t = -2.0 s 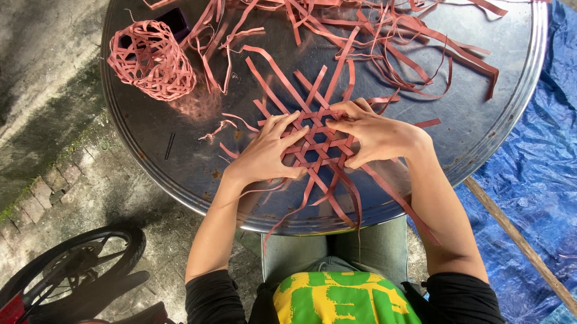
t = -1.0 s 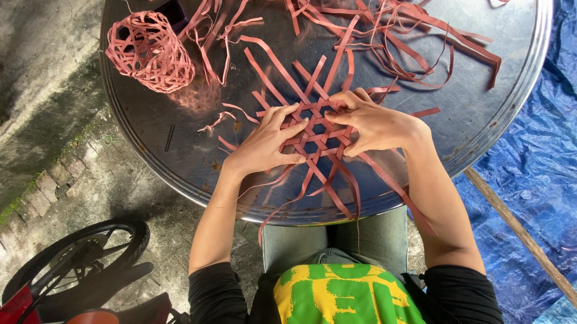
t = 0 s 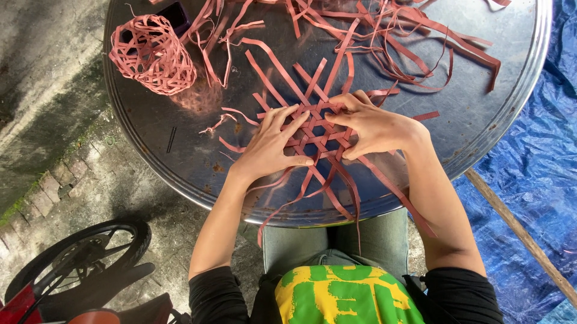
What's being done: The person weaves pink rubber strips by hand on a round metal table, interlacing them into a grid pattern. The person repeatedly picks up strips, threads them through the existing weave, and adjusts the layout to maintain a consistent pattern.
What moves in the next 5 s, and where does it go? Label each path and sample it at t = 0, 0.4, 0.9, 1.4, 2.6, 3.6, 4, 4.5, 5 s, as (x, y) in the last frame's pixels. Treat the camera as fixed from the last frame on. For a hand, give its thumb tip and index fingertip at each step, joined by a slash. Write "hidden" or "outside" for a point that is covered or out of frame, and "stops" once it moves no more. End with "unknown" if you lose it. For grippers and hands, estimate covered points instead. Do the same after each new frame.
thin pink strip: hidden hidden hidden hidden (374, 51) (329, 82) (323, 69) (324, 63) (319, 90)
left hand: (314, 167)/(308, 113) (312, 145)/(305, 105) (271, 105)/(293, 92) (290, 105)/(303, 96) (267, 88)/(278, 75) (293, 98)/(275, 74) (274, 91)/(276, 81) (258, 88)/(262, 82) (263, 106)/(270, 103)
right hand: (349, 160)/(327, 124) (347, 159)/(329, 124) (339, 97)/(324, 83) (341, 103)/(317, 91) (368, 68)/(380, 58) (366, 78)/(347, 83) (366, 73)/(359, 61) (389, 56)/(382, 60) (364, 115)/(375, 124)

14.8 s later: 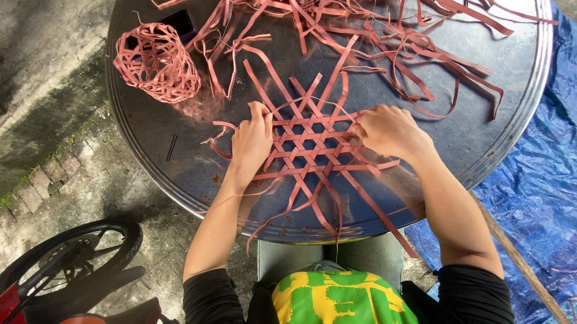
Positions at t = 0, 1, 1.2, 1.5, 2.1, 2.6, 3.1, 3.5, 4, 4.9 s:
thin pink strip: (312, 99) (403, 89) (395, 91) (390, 108) (330, 104) (314, 76) (394, 69) (368, 73) hidden hidden
pink strip with curled tail: hidden hidden hidden hidden hidden hidden hidden (402, 63) (419, 48) (397, 62)
left hand: (271, 117)/(268, 117) (274, 109)/(280, 101) (279, 110)/(281, 98) (287, 103)/(276, 78) (278, 113)/(283, 98) (285, 109)/(292, 97) (285, 104)/(283, 85) (260, 91)/(262, 77) (269, 100)/(271, 82) (286, 106)/(291, 92)
right hand: (361, 130)/(368, 139) (424, 67)/(415, 87) (415, 61)/(415, 84) (414, 78)/(416, 95) (363, 123)/(370, 129) (383, 91)/(384, 111) (426, 86)/(418, 86) (395, 80)/(395, 77) (421, 45)/(422, 56) (418, 59)/(396, 58)

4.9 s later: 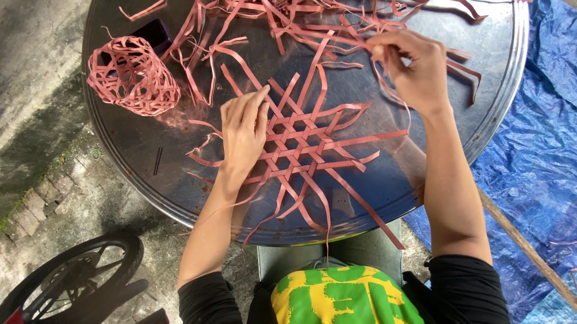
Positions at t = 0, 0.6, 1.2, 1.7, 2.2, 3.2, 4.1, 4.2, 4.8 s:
pink strip with curled tail: (371, 50) (369, 57) (372, 52) (370, 50) (377, 45) (380, 57) (379, 63) (380, 63) (383, 48)
curved pink strip: hidden hidden hidden hidden hidden hidden outside outside (144, 1)
left hand: (265, 103)/(268, 89) (267, 104)/(253, 125) (270, 105)/(258, 124) (268, 105)/(266, 112) (160, 35)/(166, 44) (171, 24)/(186, 24) (235, 23)/(214, 29) (231, 24)/(215, 31) (153, 39)/(155, 36)
right hand: (392, 45)/(369, 46) (387, 40)/(388, 9) (365, 82)/(381, 68) (385, 51)/(373, 47) (395, 51)/(382, 44) (393, 58)/(379, 55) (391, 61)/(376, 61) (393, 62)/(376, 61) (403, 57)/(385, 46)

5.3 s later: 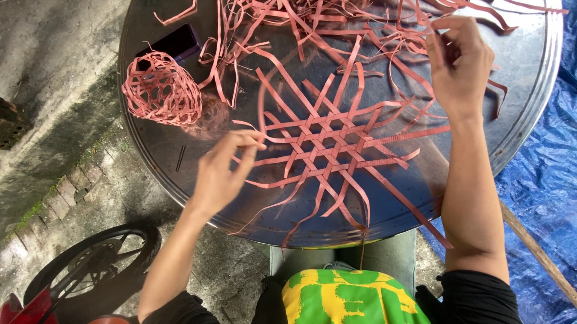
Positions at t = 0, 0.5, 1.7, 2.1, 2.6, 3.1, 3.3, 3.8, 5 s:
pink strip with curled tail: (428, 23) (482, 10) hidden hidden hidden hidden hidden hidden hidden
curved pink strip: (262, 95) (354, 152) hidden hidden hidden hidden hidden hidden hidden
long pink strip with bent end: (494, 83) (494, 83) (494, 83) (482, 75) (489, 26) (467, 22) (452, 20) (407, 43) (397, 34)
left hand: (253, 149)/(258, 148) (283, 171)/(301, 157) (256, 37)/(248, 30) (279, 96)/(276, 74) (313, 216)/(313, 170) (312, 222)/(308, 172) (310, 220)/(308, 171) (285, 190)/(289, 156) (270, 149)/(266, 127)
right hand: (433, 35)/(434, 32) (483, 22)/(484, 16) (400, 59)/(405, 51) (440, 67)/(448, 61) (479, 34)/(475, 18) (463, 19)/(461, 18) (456, 21)/(452, 21) (421, 38)/(407, 43) (412, 32)/(406, 35)

